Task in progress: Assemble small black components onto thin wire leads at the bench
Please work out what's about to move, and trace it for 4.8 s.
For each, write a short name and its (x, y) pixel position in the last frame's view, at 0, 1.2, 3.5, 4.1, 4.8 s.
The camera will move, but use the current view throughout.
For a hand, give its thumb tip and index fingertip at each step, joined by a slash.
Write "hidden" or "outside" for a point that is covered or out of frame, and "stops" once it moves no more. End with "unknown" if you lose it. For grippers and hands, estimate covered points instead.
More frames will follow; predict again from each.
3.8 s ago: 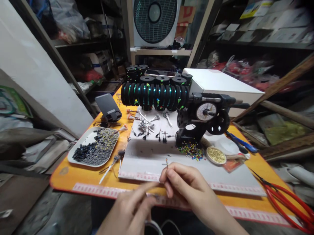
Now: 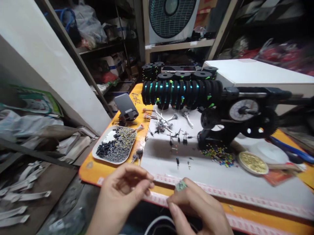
thin lead with black cylinder and beads: (178, 161) (178, 169) (184, 158) (182, 162) (175, 158)
left hand: (149, 176)/(143, 175) (190, 216)/(172, 190) unknown
right hand: (176, 198)/(173, 214) (188, 217)/outside (244, 192)/(245, 186) (204, 222)/(201, 222) (201, 218)/(197, 219)

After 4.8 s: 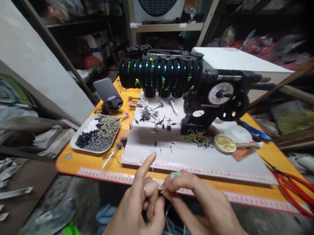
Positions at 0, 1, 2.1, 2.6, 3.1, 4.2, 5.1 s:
thin lead with black cylinder and beads: (156, 143) (153, 147) (158, 154) (163, 158) (159, 159) (160, 151) (157, 157)
left hand: (161, 192)/(152, 154) (165, 209)/(149, 167) (164, 192)/(174, 193) (169, 199)/(162, 177) (169, 202)/(171, 179) (155, 179)/(156, 154) (166, 177)/(175, 183)
right hand: (175, 192)/(170, 194) (176, 199)/(169, 194) (186, 208)/(186, 219) (172, 194)/(187, 194) (169, 191)/(186, 193) (178, 183)/(175, 191) (186, 179)/(201, 175)

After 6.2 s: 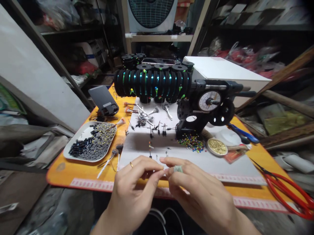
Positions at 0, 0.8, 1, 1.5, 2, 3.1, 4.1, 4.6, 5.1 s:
thin lead with black cylinder and beads: (151, 156) (151, 158) (152, 159) (151, 160) (153, 159) (148, 154) (152, 146) (152, 160) (150, 162)
left hand: (158, 170)/(164, 175) (156, 169)/(160, 178) (157, 171)/(160, 181) (156, 178)/(165, 179) (157, 172)/(161, 182) (157, 170)/(163, 173) (156, 171)/(154, 179) (149, 174)/(156, 180) (157, 183)/(164, 174)
right hand: (172, 182)/(164, 184) (170, 173)/(164, 170) (168, 173)/(161, 176) (170, 174)/(167, 185) (174, 188)/(164, 188) (171, 172)/(165, 178) (164, 170)/(159, 176) (167, 174)/(161, 178) (170, 180)/(163, 180)

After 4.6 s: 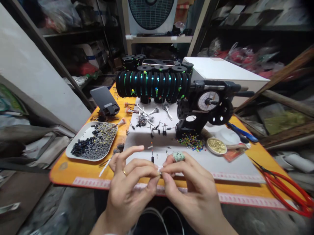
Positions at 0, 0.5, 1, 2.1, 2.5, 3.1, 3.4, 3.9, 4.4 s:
thin lead with black cylinder and beads: (153, 159) (150, 160) (150, 158) (153, 156) (153, 159) (151, 168) (146, 163) (149, 157) (150, 154)
left hand: (149, 172)/(157, 178) (157, 181)/(164, 172) (154, 179)/(163, 180) (156, 179)/(162, 181) (157, 181)/(161, 187) (157, 193)/(155, 203) (150, 185)/(149, 192) (154, 177)/(150, 181) (154, 172)/(146, 177)
right hand: (167, 172)/(161, 175) (171, 177)/(163, 178) (169, 177)/(165, 184) (169, 177)/(166, 184) (169, 183)/(165, 191) (161, 198)/(160, 213) (159, 189)/(162, 199) (164, 176)/(155, 179) (165, 178)/(155, 173)

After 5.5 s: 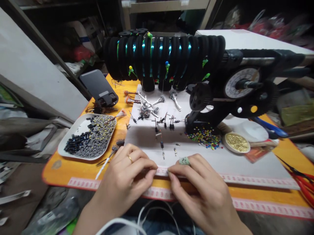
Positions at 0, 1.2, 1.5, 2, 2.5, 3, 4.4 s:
thin lead with black cylinder and beads: (162, 145) (149, 146) (140, 143) (146, 144) (150, 146) (152, 147) (149, 144)
left hand: (151, 167)/(156, 171) (122, 165)/(124, 169) (121, 164)/(123, 168) (122, 163)/(123, 168) (121, 163)/(123, 168) (121, 163)/(123, 168) (122, 167)/(123, 171)
right hand: (176, 173)/(170, 176) (144, 169)/(141, 172) (145, 170)/(142, 173) (148, 170)/(143, 173) (148, 172)/(144, 174) (151, 171)/(146, 174) (152, 173)/(148, 174)

